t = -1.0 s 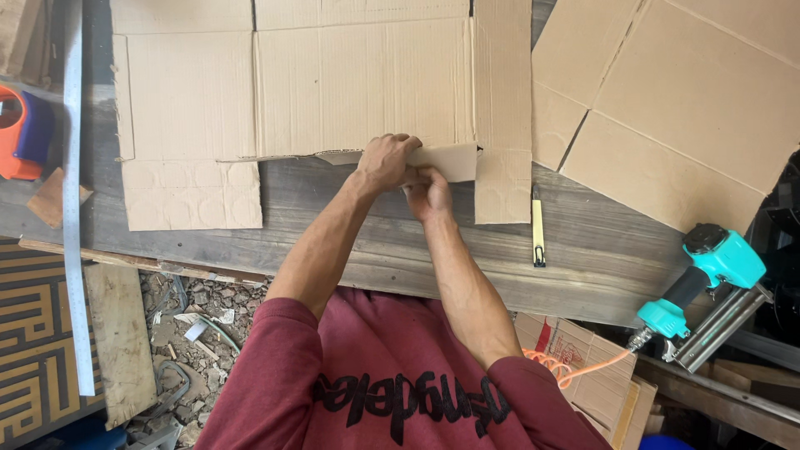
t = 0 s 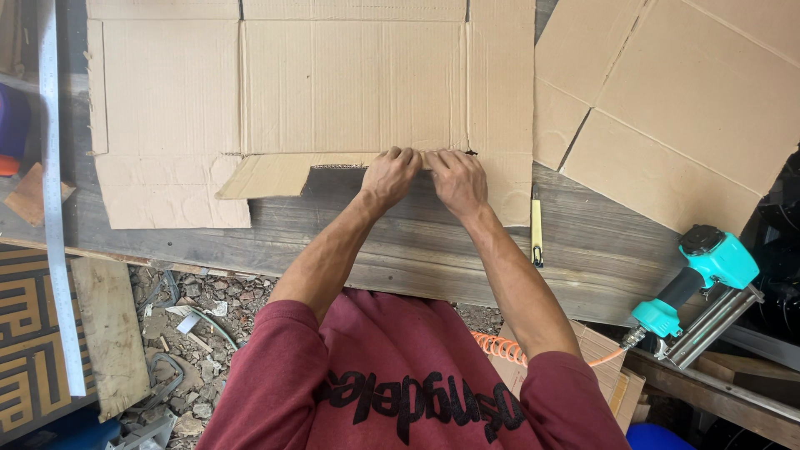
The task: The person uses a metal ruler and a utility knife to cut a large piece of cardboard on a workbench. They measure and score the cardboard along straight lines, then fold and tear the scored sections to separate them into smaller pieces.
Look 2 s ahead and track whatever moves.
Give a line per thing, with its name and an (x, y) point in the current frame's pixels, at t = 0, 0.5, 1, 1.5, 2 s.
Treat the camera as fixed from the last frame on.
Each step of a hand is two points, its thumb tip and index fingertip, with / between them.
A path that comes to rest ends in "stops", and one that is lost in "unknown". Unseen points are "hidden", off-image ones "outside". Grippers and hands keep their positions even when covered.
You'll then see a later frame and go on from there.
large flattened cardboard box with notched flap: (318, 91) (316, 97) (321, 101) (342, 100) (332, 107)
left hand: (412, 165)/(415, 157) (410, 171)/(415, 157) (418, 181)/(426, 160) (501, 227)/(517, 168) (495, 193)/(499, 174)
right hand: (431, 168)/(427, 159) (437, 187)/(440, 165) (493, 209)/(526, 195) (509, 227)/(529, 193) (496, 189)/(508, 185)

